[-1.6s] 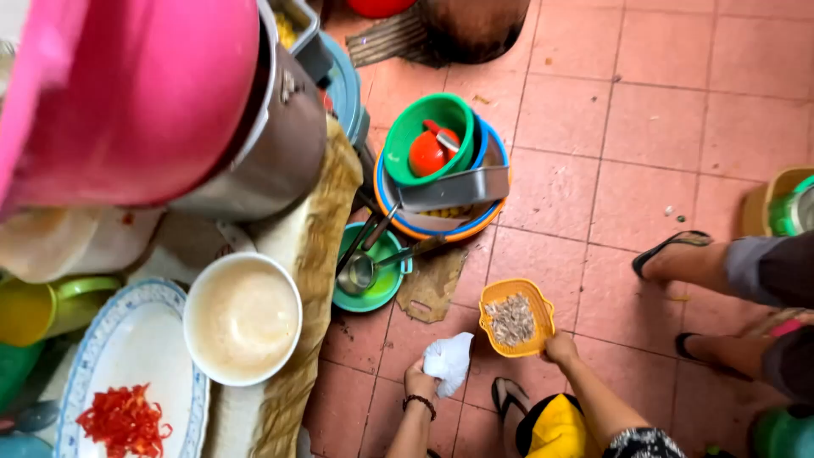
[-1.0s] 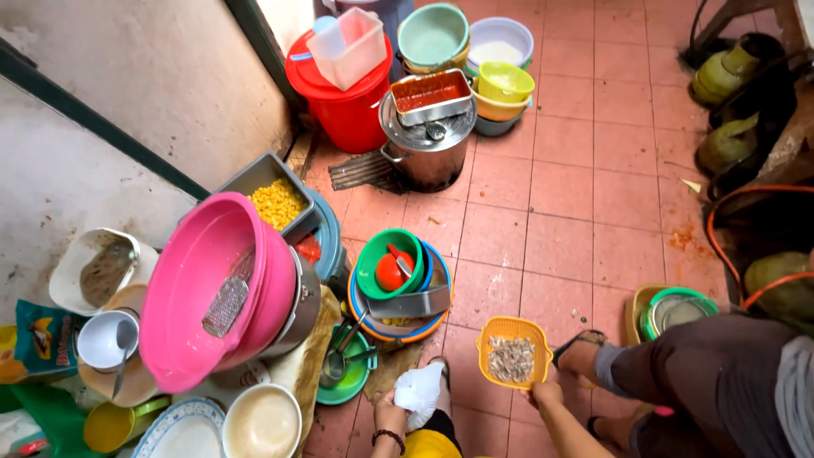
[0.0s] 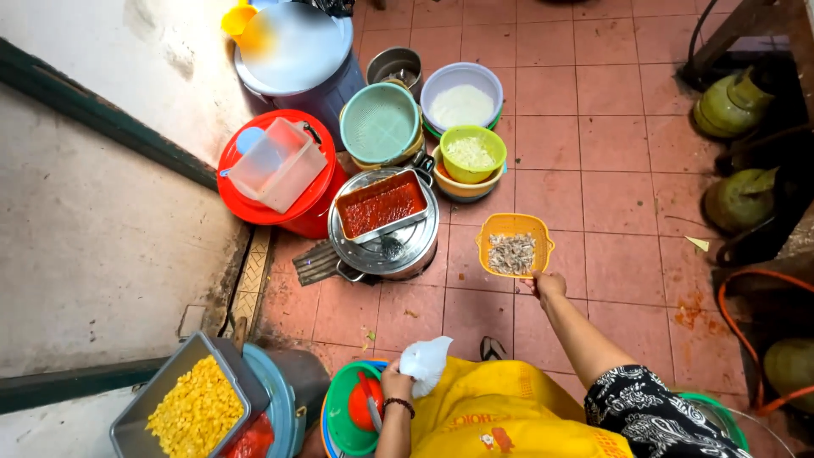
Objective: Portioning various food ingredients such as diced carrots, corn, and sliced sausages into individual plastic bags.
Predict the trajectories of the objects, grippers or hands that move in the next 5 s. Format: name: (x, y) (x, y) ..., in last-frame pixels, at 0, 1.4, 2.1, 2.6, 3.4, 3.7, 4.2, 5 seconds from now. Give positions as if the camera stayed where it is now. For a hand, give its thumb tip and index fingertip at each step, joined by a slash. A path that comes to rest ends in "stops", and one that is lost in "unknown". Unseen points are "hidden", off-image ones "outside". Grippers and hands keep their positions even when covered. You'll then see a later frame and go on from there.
small orange basket of shredded meat: (514, 247) (487, 142) (487, 142) hidden hidden hidden hidden hidden
white plastic bag: (425, 363) (490, 166) outside outside outside outside outside outside
left hand: (414, 356)/(415, 354) (485, 176)/(484, 168) (621, 8)/(621, 6) outside outside outside outside outside
right hand: (534, 270)/(537, 273) (519, 130)/(521, 131) outside outside outside outside outside outside

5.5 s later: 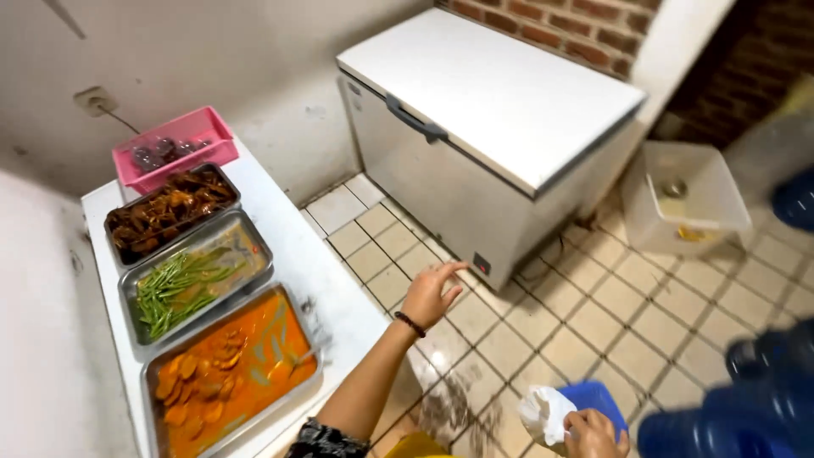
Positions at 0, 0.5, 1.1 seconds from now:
white plastic bag: (547, 413) (571, 319) (580, 227)
left hand: (461, 286)/(467, 260) (445, 186)/(443, 184) (419, 151)/(417, 140)
right hand: (566, 440)/(567, 429) (586, 329)/(589, 323) (589, 238)/(593, 230)

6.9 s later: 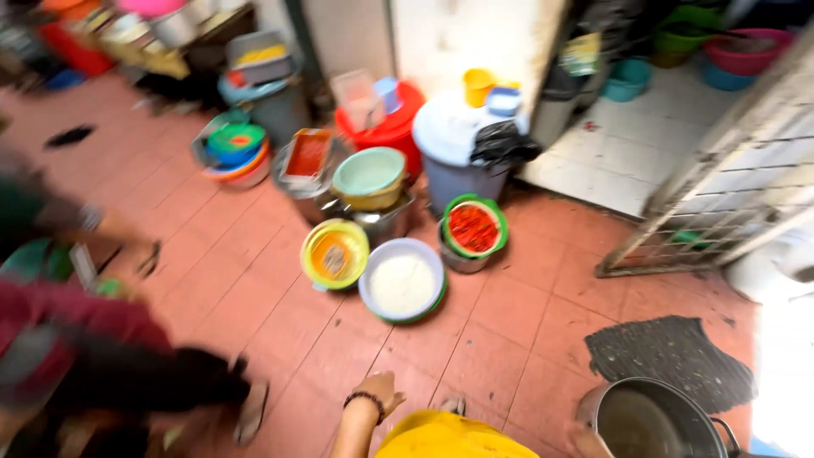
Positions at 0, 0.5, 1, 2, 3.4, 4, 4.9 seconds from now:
left hand: (406, 395)/(391, 382) (526, 240)/(519, 229) (534, 168)/(523, 164) (648, 25)/(639, 27) outside outside outside

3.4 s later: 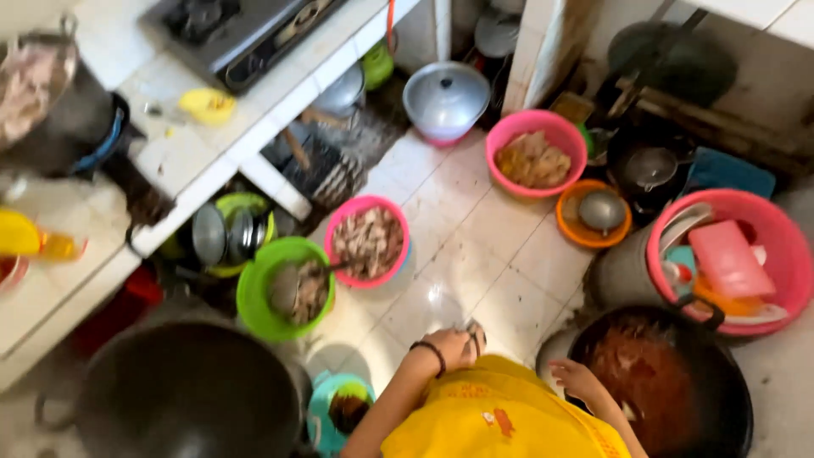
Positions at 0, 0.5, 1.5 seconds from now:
left hand: (471, 368)/(469, 356) (435, 229)/(424, 224) outside
right hand: (552, 368)/(548, 365) (572, 159)/(567, 154) outside

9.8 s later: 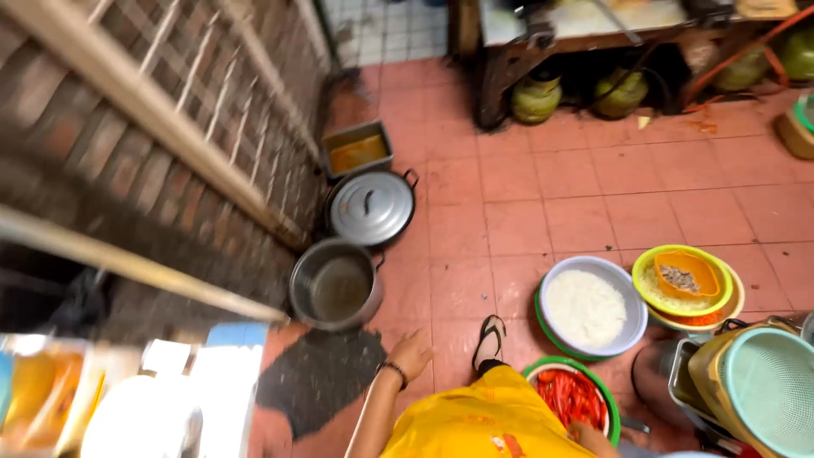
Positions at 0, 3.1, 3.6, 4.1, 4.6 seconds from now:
left hand: (433, 353)/(427, 328) outside outside outside outside

